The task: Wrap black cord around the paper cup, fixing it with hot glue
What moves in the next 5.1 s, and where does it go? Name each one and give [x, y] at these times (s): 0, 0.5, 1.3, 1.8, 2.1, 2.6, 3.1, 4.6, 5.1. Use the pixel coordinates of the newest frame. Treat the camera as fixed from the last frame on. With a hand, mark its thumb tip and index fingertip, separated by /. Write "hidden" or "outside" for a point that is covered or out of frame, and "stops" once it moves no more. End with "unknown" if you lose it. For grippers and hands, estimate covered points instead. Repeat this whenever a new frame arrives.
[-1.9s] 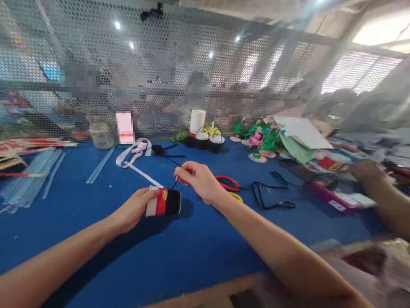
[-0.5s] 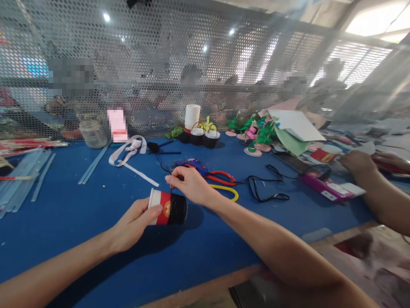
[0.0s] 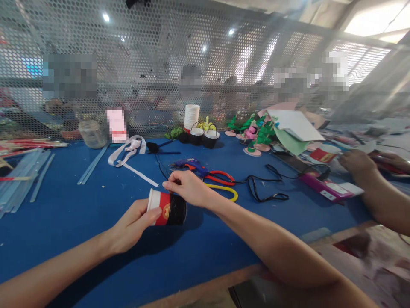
red and white paper cup wrapped in black cord: [167, 209] [166, 209] [156, 197] [155, 194] [155, 195] [155, 195] [157, 200] [150, 191] [152, 192]
left hand: [162, 207]/[159, 222] [163, 206]/[161, 219] [151, 185]/[155, 189] unknown
right hand: [164, 184]/[170, 191] [162, 187]/[169, 193] [156, 207]/[160, 184] [154, 197]/[161, 180] [158, 210]/[159, 180] [165, 196]/[163, 186] [167, 200]/[164, 189] [172, 202]/[173, 204] [165, 199]/[169, 202]

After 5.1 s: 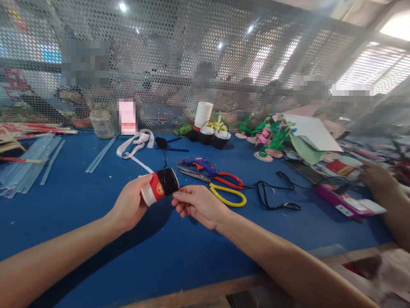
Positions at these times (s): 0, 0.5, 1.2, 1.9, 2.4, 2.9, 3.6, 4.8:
red and white paper cup wrapped in black cord: [160, 186] [151, 177] [157, 184] [165, 195] [163, 197] [161, 194] [159, 189] [156, 183]
left hand: [154, 175]/[156, 181] [145, 168]/[147, 168] [150, 171]/[152, 173] [166, 185]/[167, 197] [169, 187]/[172, 194] [164, 183]/[167, 189] [157, 178]/[158, 183] [151, 172]/[154, 175]
right hand: [172, 194]/[175, 198] [175, 193]/[179, 193] [172, 199]/[172, 193] [174, 207]/[172, 183] [177, 199]/[177, 199] [195, 172]/[196, 171] [175, 209]/[176, 213] [186, 184]/[188, 190]

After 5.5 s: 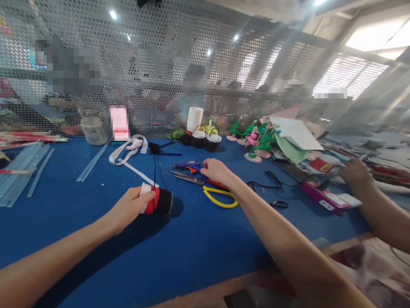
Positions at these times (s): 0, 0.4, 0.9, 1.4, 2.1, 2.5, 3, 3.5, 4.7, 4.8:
blue hot glue gun: [194, 167] [190, 157] [194, 174] [187, 192] [184, 201] [185, 201] [184, 202] [183, 204] [184, 202] [186, 199]
left hand: [157, 192]/[155, 203] [155, 192]/[154, 204] [152, 189]/[152, 200] [154, 187]/[157, 197] [153, 187]/[156, 198] [153, 188]/[160, 195] stops
right hand: [202, 171]/[201, 169] [196, 168]/[196, 160] [191, 188]/[192, 193] [187, 202]/[192, 205] [192, 208]/[194, 213] [192, 208]/[192, 212] [191, 209]/[190, 213] [190, 211]/[193, 215] [193, 209]/[196, 214] [194, 207]/[197, 213]

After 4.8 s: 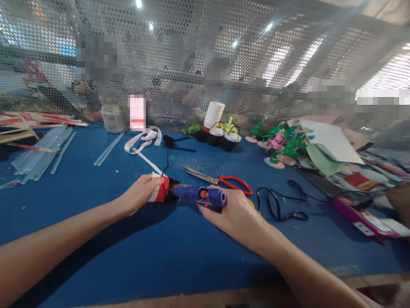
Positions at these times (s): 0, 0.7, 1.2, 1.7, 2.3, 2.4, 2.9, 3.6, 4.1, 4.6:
blue hot glue gun: [202, 195] [205, 190] [205, 195] [208, 185] [211, 183] [211, 183] [211, 181] [209, 191] [216, 157] [208, 157]
left hand: [165, 180]/[170, 188] [167, 181]/[169, 192] [167, 182]/[170, 192] [167, 184]/[160, 195] [167, 187]/[158, 198] [167, 188]/[158, 198] [167, 187]/[157, 198] [167, 182]/[161, 194] [165, 180]/[162, 191] [166, 182]/[160, 194]
right hand: [207, 205]/[210, 211] [206, 201]/[211, 207] [207, 204]/[211, 210] [207, 196]/[214, 204] [209, 194]/[217, 201] [209, 194]/[217, 202] [208, 193]/[217, 201] [207, 203]/[214, 207] [213, 164]/[216, 170] [205, 156]/[210, 165]

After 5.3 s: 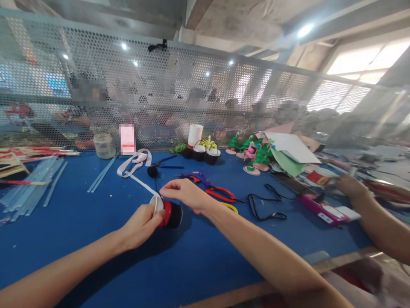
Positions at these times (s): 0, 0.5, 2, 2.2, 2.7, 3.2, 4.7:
red and white paper cup wrapped in black cord: [167, 213] [169, 216] [167, 220] [169, 221] [173, 221] [174, 222] [165, 209]
ball of black cord: [152, 171] [145, 173] [151, 180] stops
left hand: [164, 210]/[158, 222] [167, 211]/[159, 224] [169, 204]/[167, 213] [171, 207]/[167, 217] [175, 212]/[172, 224] [175, 219]/[170, 228] [165, 195]/[170, 206]
right hand: [160, 191]/[160, 194] [159, 193]/[159, 194] [177, 184]/[177, 186] [175, 184]/[175, 187] [175, 188]/[174, 191] [172, 194]/[172, 196] [174, 212]/[171, 204]

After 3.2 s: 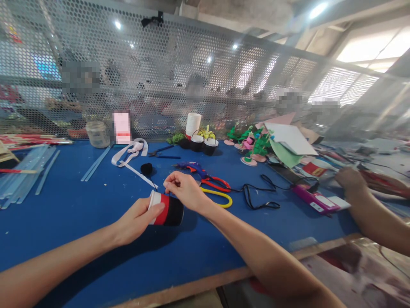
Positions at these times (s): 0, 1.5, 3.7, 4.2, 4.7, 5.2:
red and white paper cup wrapped in black cord: [166, 210] [157, 199] [146, 200] [146, 200] [146, 200] [151, 202]
left hand: [167, 207]/[162, 216] [157, 184]/[162, 195] [164, 218]/[166, 229] [169, 219]/[177, 232] [184, 279]/[203, 223] [142, 191]/[134, 202]
right hand: [165, 184]/[165, 186] [166, 201]/[164, 193] [168, 219]/[165, 234] [179, 215]/[160, 215] unknown

